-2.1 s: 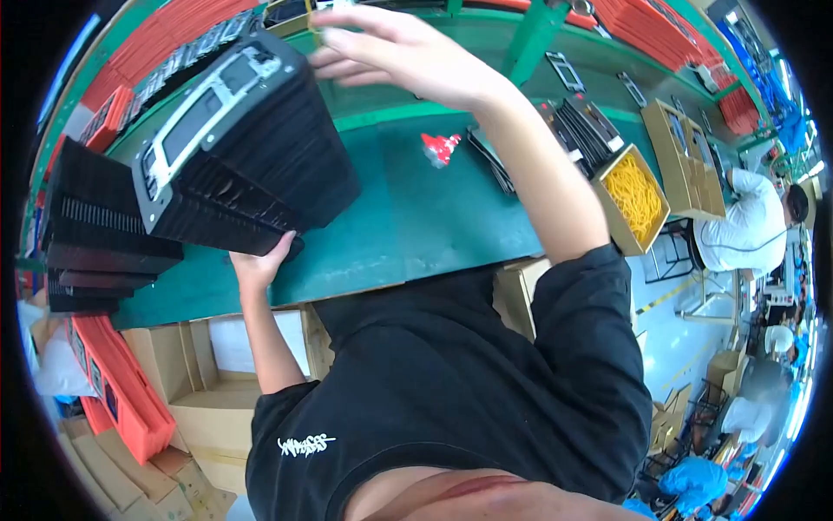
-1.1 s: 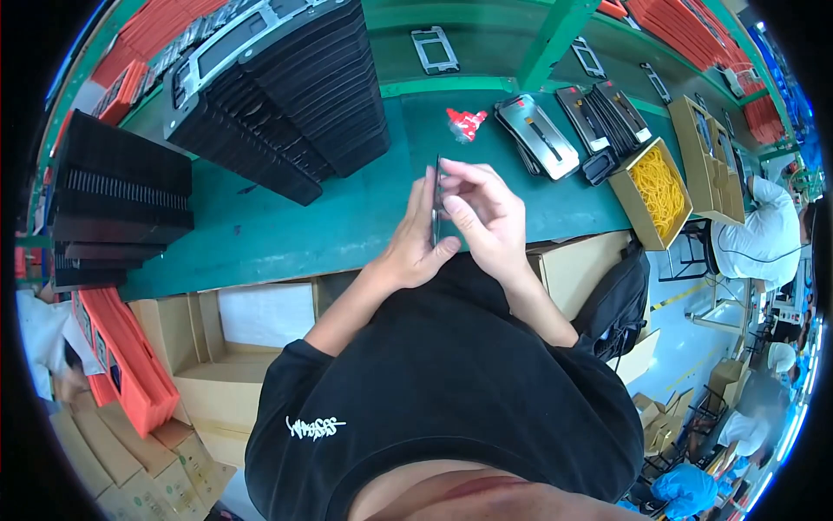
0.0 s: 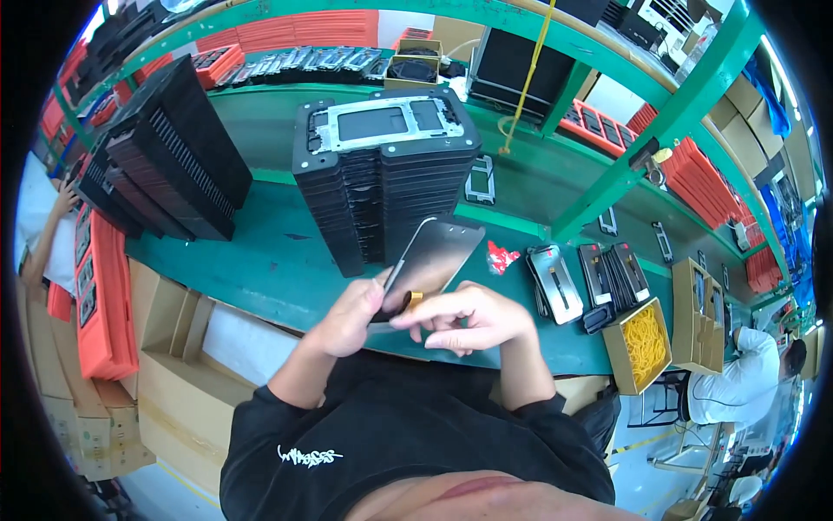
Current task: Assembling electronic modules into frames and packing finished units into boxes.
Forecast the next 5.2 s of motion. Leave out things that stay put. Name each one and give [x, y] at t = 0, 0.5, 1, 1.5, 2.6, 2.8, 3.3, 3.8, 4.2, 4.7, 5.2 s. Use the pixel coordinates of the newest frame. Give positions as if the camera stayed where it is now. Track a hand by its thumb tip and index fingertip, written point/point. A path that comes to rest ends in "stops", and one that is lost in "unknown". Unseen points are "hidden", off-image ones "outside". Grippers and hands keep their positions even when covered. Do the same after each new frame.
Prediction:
phone screen panel: [427, 267] [394, 102] [403, 114] [399, 114] [370, 131] [372, 133] [308, 114] [289, 264] [286, 261] [293, 256] [293, 256]
silver metal phone frame: [480, 178] [480, 178] [480, 178] [480, 178] hidden hidden hidden hidden [471, 159] [374, 125] [374, 141]
black plastic fixture tray: [384, 129] [384, 129] [384, 129] [384, 129] [384, 129] [378, 140] [309, 118] [289, 267] [286, 264] [293, 260] [293, 260]
thin metal tool on yellow cord: hidden hidden hidden hidden [551, 151] [410, 177] [496, 82] hidden hidden hidden hidden
left hand: [363, 278]/[421, 285] [386, 125]/[372, 55] [399, 141]/[388, 62] [393, 142]/[376, 64] [308, 162]/[318, 130] [334, 188]/[327, 133] [244, 134]/[256, 123] [297, 284]/[270, 250] [294, 292]/[265, 257] [335, 205]/[266, 105] [336, 215]/[317, 121]
right hand: [430, 347]/[398, 320] [481, 92]/[471, 71] [450, 111]/[446, 88] [445, 111]/[449, 90] [589, 159]/[567, 141] [460, 185]/[433, 185] [576, 79]/[535, 60] [444, 143]/[444, 144] [477, 144]/[487, 148] [429, 99]/[437, 97] [406, 115]/[436, 101]

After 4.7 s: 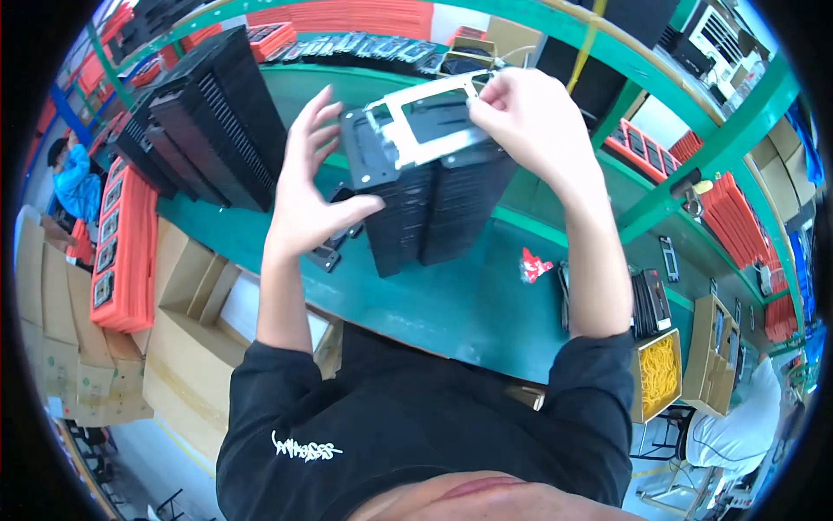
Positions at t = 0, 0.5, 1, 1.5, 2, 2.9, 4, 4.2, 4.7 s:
phone screen panel: hidden hidden [580, 278] [477, 314] [449, 311] [370, 117] [454, 132] [454, 129] [438, 139]
thin metal tool on yellow cord: hidden hidden [539, 181] [539, 181] [539, 181] [539, 181] [539, 181] [539, 181] [563, 179]
left hand: [383, 195]/[321, 86] [381, 204]/[372, 108] [327, 290]/[356, 302] [473, 358]/[466, 276] [445, 311]/[449, 273] [316, 229]/[321, 119] [430, 156]/[438, 77] [433, 155]/[435, 77] [362, 160]/[374, 118]
right hand: [486, 101]/[494, 100] [461, 114]/[492, 104] [570, 288]/[581, 277] [479, 314]/[485, 292] [512, 257]/[515, 258] [561, 180]/[545, 154] [503, 134]/[501, 102] stops

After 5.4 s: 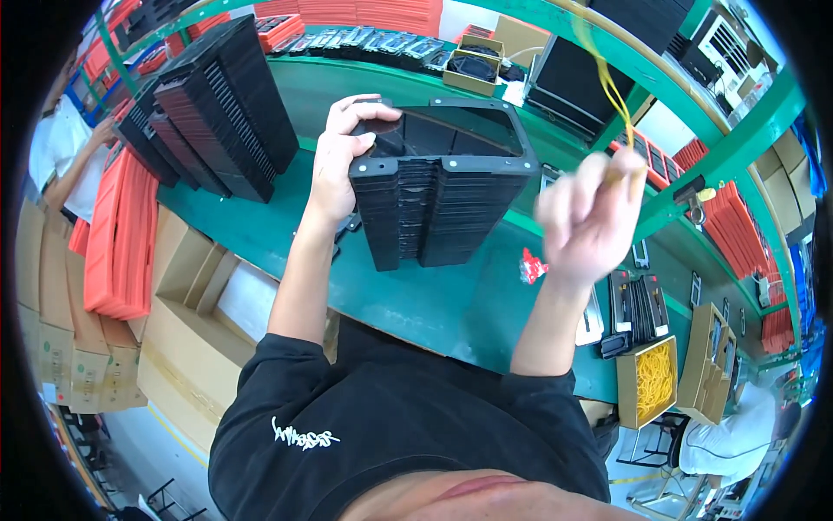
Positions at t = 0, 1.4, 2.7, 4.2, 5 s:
phone screen panel: [445, 133] [322, 227] [328, 225] stops
phone screen panel: [580, 303] [580, 303] [580, 303] [580, 303] [579, 286]
silver metal phone frame: [549, 178] [549, 178] [431, 142] [446, 145] [440, 138]
black plastic fixture tray: [442, 138] [323, 230] stops
left hand: [363, 141]/[395, 118] [330, 255]/[309, 215] [398, 201]/[370, 77] [396, 214]/[397, 120] [386, 317]/[418, 313]
right hand: [635, 189]/[617, 163] [607, 135]/[582, 132] [471, 145]/[499, 144] [466, 145]/[499, 125] [567, 308]/[580, 291]

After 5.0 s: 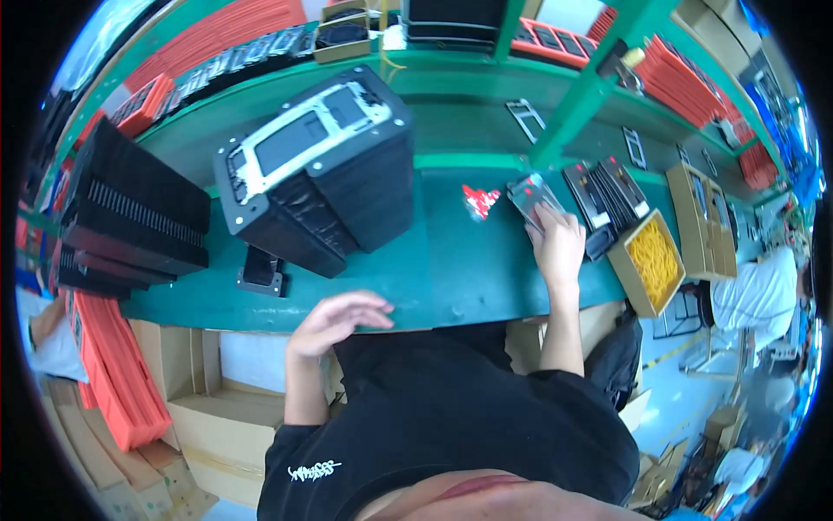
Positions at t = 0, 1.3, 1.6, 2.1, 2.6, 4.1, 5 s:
phone screen panel: [536, 202] [425, 262] [411, 266] [372, 272] [287, 123] [293, 138] [278, 151]
left hand: [350, 326]/[382, 304] [430, 290]/[408, 230] [405, 280]/[411, 253] [303, 307]/[384, 271] [292, 142]/[252, 60] [241, 185]/[250, 146] [250, 186]/[272, 152]
right hand: [534, 228]/[540, 206] [447, 238]/[445, 238] [474, 200]/[480, 194] [430, 326]/[381, 323] [396, 55]/[378, 39] [377, 93]/[372, 65] [478, 148]/[455, 108]

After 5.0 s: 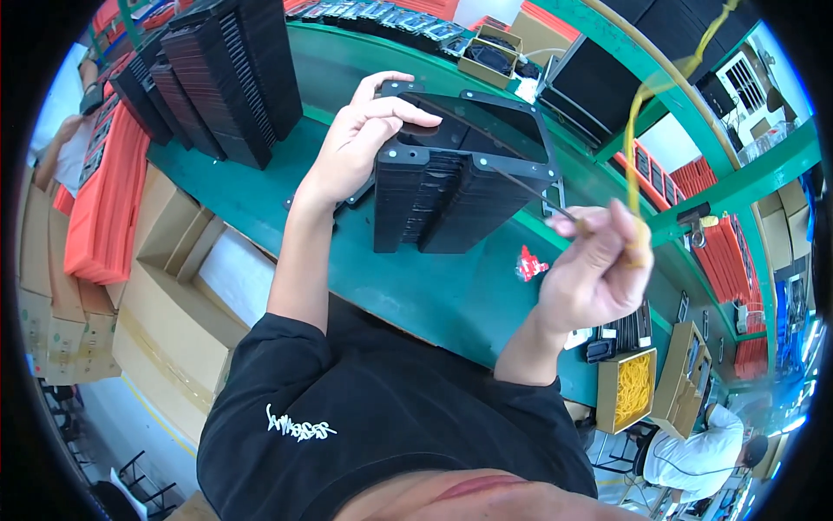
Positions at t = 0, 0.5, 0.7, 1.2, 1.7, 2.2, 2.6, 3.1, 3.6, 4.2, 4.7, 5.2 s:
phone screen panel: [471, 128] [467, 127] [487, 97] [332, 176] [317, 203] [323, 193] [329, 202] stops
phone screen panel: [571, 305] [571, 305] [571, 305] [571, 305] [571, 305] [571, 305] hidden hidden hidden [575, 294] [506, 303] [464, 299]
silver metal phone frame: [553, 195] [553, 195] [553, 195] [553, 195] [532, 180] [637, 170] [475, 113] [465, 122] [459, 136] stops
black plastic fixture tray: [469, 133] [463, 132] [489, 102] [330, 179] [316, 206] [324, 196] [327, 206] stops
thin metal tool on yellow cord: [547, 202] [455, 187] [561, 143] hidden hidden hidden hidden hidden hidden hidden hidden hidden
left hand: [393, 131]/[431, 119] [423, 165]/[434, 111] [416, 103]/[420, 75] [326, 211]/[311, 175] [323, 228]/[305, 185] [332, 224]/[295, 163] [418, 176]/[384, 54] [427, 184]/[414, 48] [417, 187]/[415, 111] [298, 259]/[348, 261] [480, 344]/[502, 278] [449, 332]/[457, 271]
right hand: [618, 230]/[617, 195] [449, 208]/[445, 197] [597, 129]/[590, 102] [586, 156]/[585, 141] [529, 171]/[529, 166] [617, 154]/[613, 154] [500, 117]/[518, 120] [505, 136]/[521, 135] [484, 145]/[516, 141] [554, 297]/[580, 283] [498, 320]/[512, 284] [471, 301]/[469, 281]

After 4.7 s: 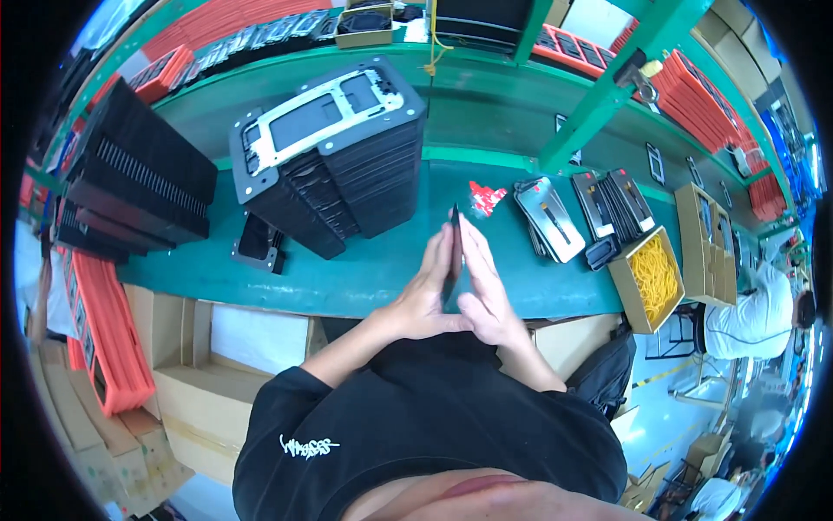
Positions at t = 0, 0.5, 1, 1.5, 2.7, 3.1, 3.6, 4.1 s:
phone screen panel: [454, 254] [415, 266] [415, 251] [326, 199] [336, 83] [324, 90] [328, 97] [324, 99]
left hand: [463, 300]/[449, 227] [433, 300]/[406, 240] [411, 277]/[425, 250] [271, 240]/[344, 184] [324, 125]/[307, 53] [314, 127]/[291, 51] [321, 139]/[298, 55] [319, 145]/[297, 62]
right hand: [456, 274]/[453, 232] [426, 266]/[417, 245] [472, 203]/[477, 199] [392, 260]/[356, 246] [426, 58]/[402, 40] [413, 63]/[392, 43] [401, 85]/[387, 45] [391, 93]/[383, 48]

